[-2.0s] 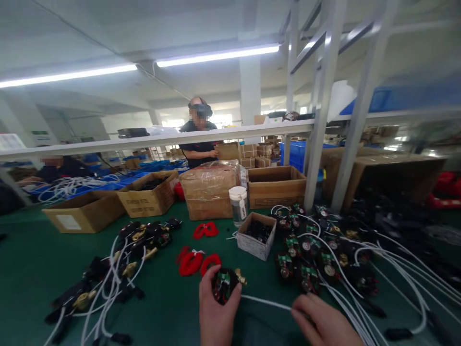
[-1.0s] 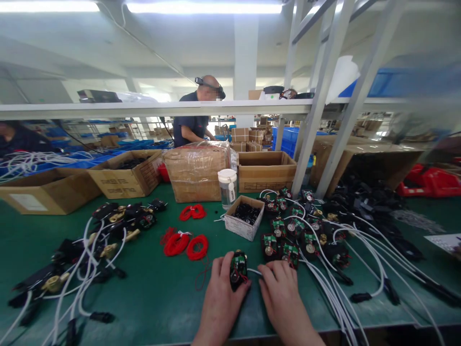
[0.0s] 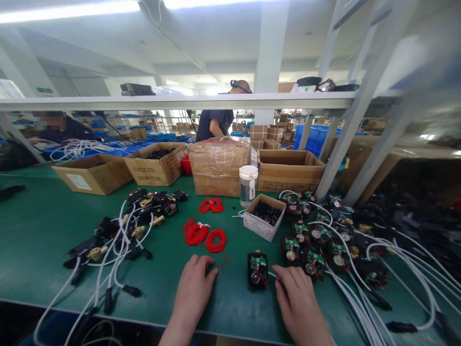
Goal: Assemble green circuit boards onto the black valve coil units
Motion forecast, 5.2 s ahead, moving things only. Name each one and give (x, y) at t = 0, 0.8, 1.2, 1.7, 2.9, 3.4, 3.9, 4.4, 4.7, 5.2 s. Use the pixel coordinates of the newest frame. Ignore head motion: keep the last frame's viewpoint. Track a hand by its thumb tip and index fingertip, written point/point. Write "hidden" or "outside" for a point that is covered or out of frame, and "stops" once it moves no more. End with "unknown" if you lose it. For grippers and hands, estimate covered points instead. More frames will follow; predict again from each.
thin red sealing ring: (220, 263) (256, 275) (261, 282) (260, 285) (261, 301) (258, 269) (258, 263) (255, 256) stops
left hand: (212, 269)/(215, 265) (256, 270)/(246, 277) (252, 273)/(246, 279) (259, 281)/(260, 277) (257, 305)/(259, 309) (251, 265)/(254, 271) (250, 260)/(252, 266) (248, 254)/(250, 258) stops
right hand: (278, 283)/(271, 270) (265, 321)/(254, 280) (268, 306)/(261, 287) (268, 297)/(262, 293) (272, 309)/(263, 306) (268, 269)/(264, 275) (266, 259)/(261, 263) (264, 256)/(258, 260) stops

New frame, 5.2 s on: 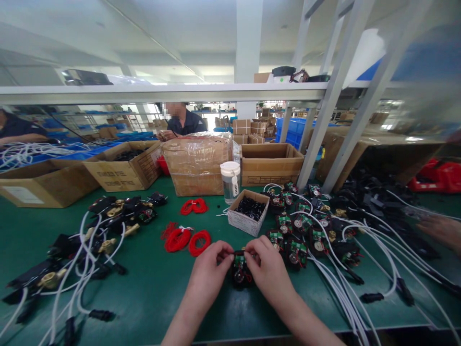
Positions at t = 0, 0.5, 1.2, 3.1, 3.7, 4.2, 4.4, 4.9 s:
left hand: (231, 257)/(233, 256) (234, 256)/(234, 255) (235, 252)/(236, 257) (234, 260)/(231, 250) (234, 270)/(234, 250) (233, 279)/(233, 251) (233, 281)/(233, 251) (237, 282)/(234, 253)
right hand: (249, 253)/(245, 257) (248, 253)/(246, 257) (251, 252)/(247, 256) (254, 260)/(245, 251) (257, 274)/(244, 252) (256, 281)/(246, 251) stops

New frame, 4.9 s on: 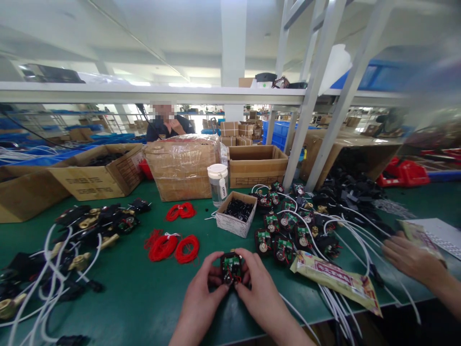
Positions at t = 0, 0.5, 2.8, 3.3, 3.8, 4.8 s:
yellow snack packet: (336, 280) (336, 280) (121, 257) (138, 224) stops
left hand: (226, 285)/(223, 257) (223, 285)/(222, 256) (125, 259)/(120, 255) (139, 228)/(133, 227) (174, 254)/(176, 253) (226, 299)/(224, 248)

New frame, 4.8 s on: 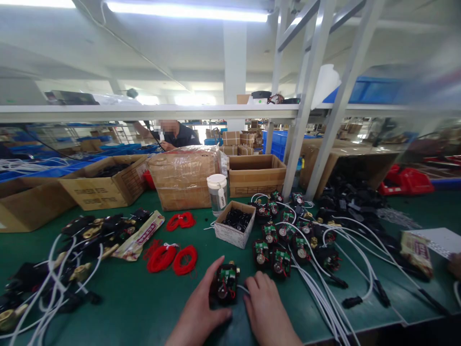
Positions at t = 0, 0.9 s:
black valve unit with green board and white cable: (227, 284) (253, 248)
left hand: (222, 313)/(222, 259) (263, 261)/(249, 231)
right hand: (254, 295)/(244, 291) (324, 302)/(329, 321)

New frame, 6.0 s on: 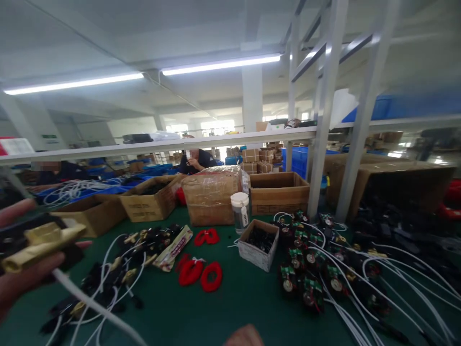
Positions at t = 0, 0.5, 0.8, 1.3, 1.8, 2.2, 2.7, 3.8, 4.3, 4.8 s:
black valve unit with green board and white cable: hidden (208, 296) (236, 297) (252, 308) (253, 307) (256, 307) (257, 309) (253, 308) stops
thin red sealing ring: hidden hidden hidden hidden hidden hidden hidden (213, 275) (207, 267) (235, 284)

